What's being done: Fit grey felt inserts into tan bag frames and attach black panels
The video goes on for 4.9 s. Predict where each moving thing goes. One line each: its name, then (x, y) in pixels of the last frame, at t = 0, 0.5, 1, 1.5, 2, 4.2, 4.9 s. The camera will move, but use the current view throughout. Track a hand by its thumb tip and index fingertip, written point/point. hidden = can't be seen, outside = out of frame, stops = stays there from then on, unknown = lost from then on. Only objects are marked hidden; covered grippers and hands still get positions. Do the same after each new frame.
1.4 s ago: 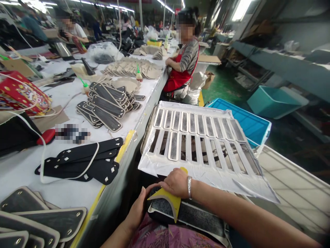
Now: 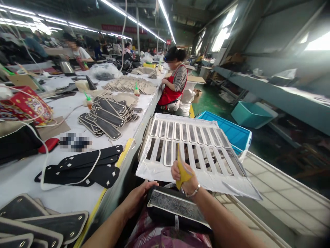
yellow plastic scraper tool: (182, 172) (229, 223) (223, 216) (221, 214) (221, 215) (249, 219) outside
black bag with handle: (178, 209) (186, 209) (194, 203) (192, 204) (192, 205) (184, 211) (187, 220)
left hand: (151, 180)/(160, 183) (188, 187)/(190, 195) (219, 193)/(226, 215) (213, 190)/(224, 215) (216, 199)/(222, 214) (219, 244)/(215, 207) (211, 230)/(226, 212)
right hand: (183, 158)/(180, 172) (227, 202)/(232, 220) (219, 197)/(223, 212) (214, 194)/(219, 208) (215, 197)/(220, 211) (256, 219)/(242, 223) outside

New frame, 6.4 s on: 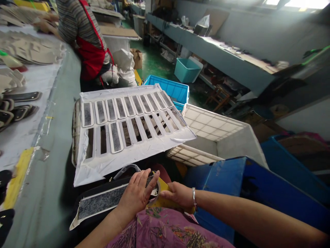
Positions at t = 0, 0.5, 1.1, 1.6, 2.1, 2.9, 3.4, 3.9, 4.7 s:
yellow plastic scraper tool: (165, 195) (164, 195) (167, 193) (178, 173) (174, 167) (172, 159) (170, 156) (142, 159) (92, 241)
left hand: (146, 185)/(158, 173) (149, 187)/(156, 171) (159, 198)/(152, 170) (152, 200)/(148, 177) (152, 197)/(152, 173) (151, 199)/(153, 175) (151, 202)/(151, 178) (151, 209)/(149, 180) (35, 217)/(74, 192)
right hand: (160, 194)/(167, 201) (159, 193)/(166, 199) (164, 189)/(167, 197) (169, 169)/(166, 174) (167, 166)/(164, 170) (167, 156)/(163, 161) (162, 154)/(160, 158) (135, 163)/(139, 167) outside/(84, 247)

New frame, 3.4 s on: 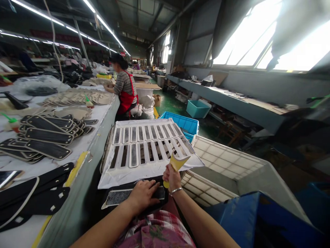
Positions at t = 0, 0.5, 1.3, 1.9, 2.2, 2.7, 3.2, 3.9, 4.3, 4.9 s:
yellow plastic scraper tool: (175, 166) (157, 163) (123, 204) (97, 217) (94, 211) (101, 202) (109, 200) (115, 204) (113, 207) (145, 192)
black bag with handle: (133, 198) (135, 196) (134, 194) (129, 192) (128, 189) (133, 184) (136, 186) (140, 191) (141, 190) (131, 194)
left hand: (159, 203)/(160, 184) (158, 204)/(159, 183) (93, 186)/(110, 180) (84, 186)/(109, 178) (91, 182)/(109, 178) (102, 176)/(114, 175) (109, 176)/(116, 175) (126, 175)/(122, 183) (121, 170)/(121, 179) (102, 200)/(107, 188)
right hand: (169, 163)/(168, 168) (152, 164)/(153, 171) (112, 209)/(115, 212) (87, 228)/(84, 235) (87, 215)/(78, 234) (94, 205)/(83, 222) (101, 204)/(92, 221) (100, 213)/(99, 220) (105, 210)/(102, 220) (137, 193)/(133, 199)

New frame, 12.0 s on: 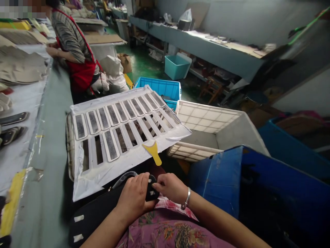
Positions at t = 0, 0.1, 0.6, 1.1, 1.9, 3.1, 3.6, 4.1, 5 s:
black bag with handle: (113, 214) (114, 214) (112, 208) (111, 206) (121, 205) (110, 208) (101, 211) (102, 211) (100, 208)
black panel with white tabs: (113, 210) (114, 210) (114, 206) (113, 204) (121, 201) (109, 204) (103, 205) stops
left hand: (153, 198)/(149, 175) (154, 197)/(150, 175) (151, 196)/(153, 180) (148, 199)/(149, 183) (124, 214)/(122, 187) (100, 229)/(99, 197) (72, 233)/(69, 205) (59, 224)/(53, 238) (61, 229)/(49, 245)
right hand: (155, 185)/(160, 191) (155, 185)/(160, 191) (154, 186)/(161, 184) (153, 182)/(158, 181) (133, 215)/(127, 184) (120, 221)/(117, 187) (99, 230)/(98, 196) (103, 226)/(98, 197) (110, 220)/(89, 206)

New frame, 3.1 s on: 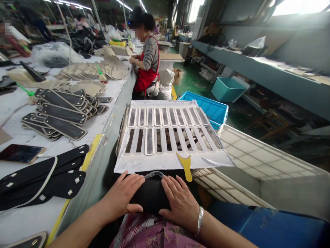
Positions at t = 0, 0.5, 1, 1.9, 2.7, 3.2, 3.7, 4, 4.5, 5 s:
black bag with handle: (153, 196) (147, 195) (148, 195) (147, 192) (146, 196) (147, 194) (148, 189) (148, 191) (148, 198) (149, 201)
left hand: (141, 209)/(146, 182) (125, 199)/(127, 175) (120, 186)/(114, 194) (120, 190)/(112, 197) (119, 192)/(123, 181) (121, 195)/(128, 178) (124, 187)/(130, 175) (125, 186)/(130, 176) (125, 194)/(131, 179) (127, 185)/(130, 173)
right hand: (159, 214)/(161, 181) (142, 209)/(145, 180) (143, 208)/(144, 181) (147, 207)/(139, 185) (143, 209)/(132, 192) (134, 221)/(123, 201) (138, 202)/(129, 191) (139, 187)/(139, 174) (128, 204)/(139, 180) (158, 186)/(158, 171)

